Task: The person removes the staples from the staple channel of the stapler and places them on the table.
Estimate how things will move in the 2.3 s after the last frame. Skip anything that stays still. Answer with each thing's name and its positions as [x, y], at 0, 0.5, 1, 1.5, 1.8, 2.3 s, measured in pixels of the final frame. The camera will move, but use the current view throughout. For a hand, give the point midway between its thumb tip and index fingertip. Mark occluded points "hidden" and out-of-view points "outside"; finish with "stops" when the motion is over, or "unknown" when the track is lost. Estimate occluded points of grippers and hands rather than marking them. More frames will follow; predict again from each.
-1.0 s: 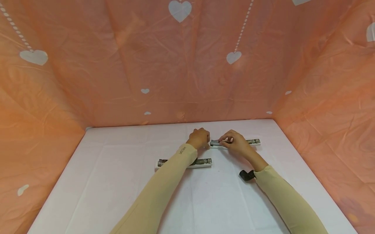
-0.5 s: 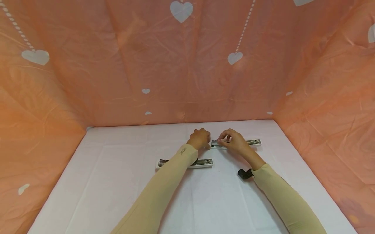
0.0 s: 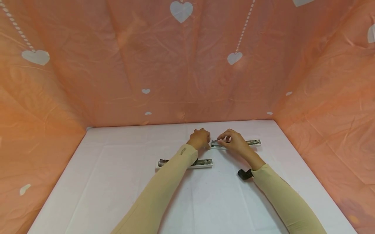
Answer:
silver strip of staples: [216, 142] [217, 141] [221, 143] [220, 148] [219, 150] [219, 153]
right hand: [216, 142] [219, 140] [222, 143] [222, 148] [221, 150] [220, 153]

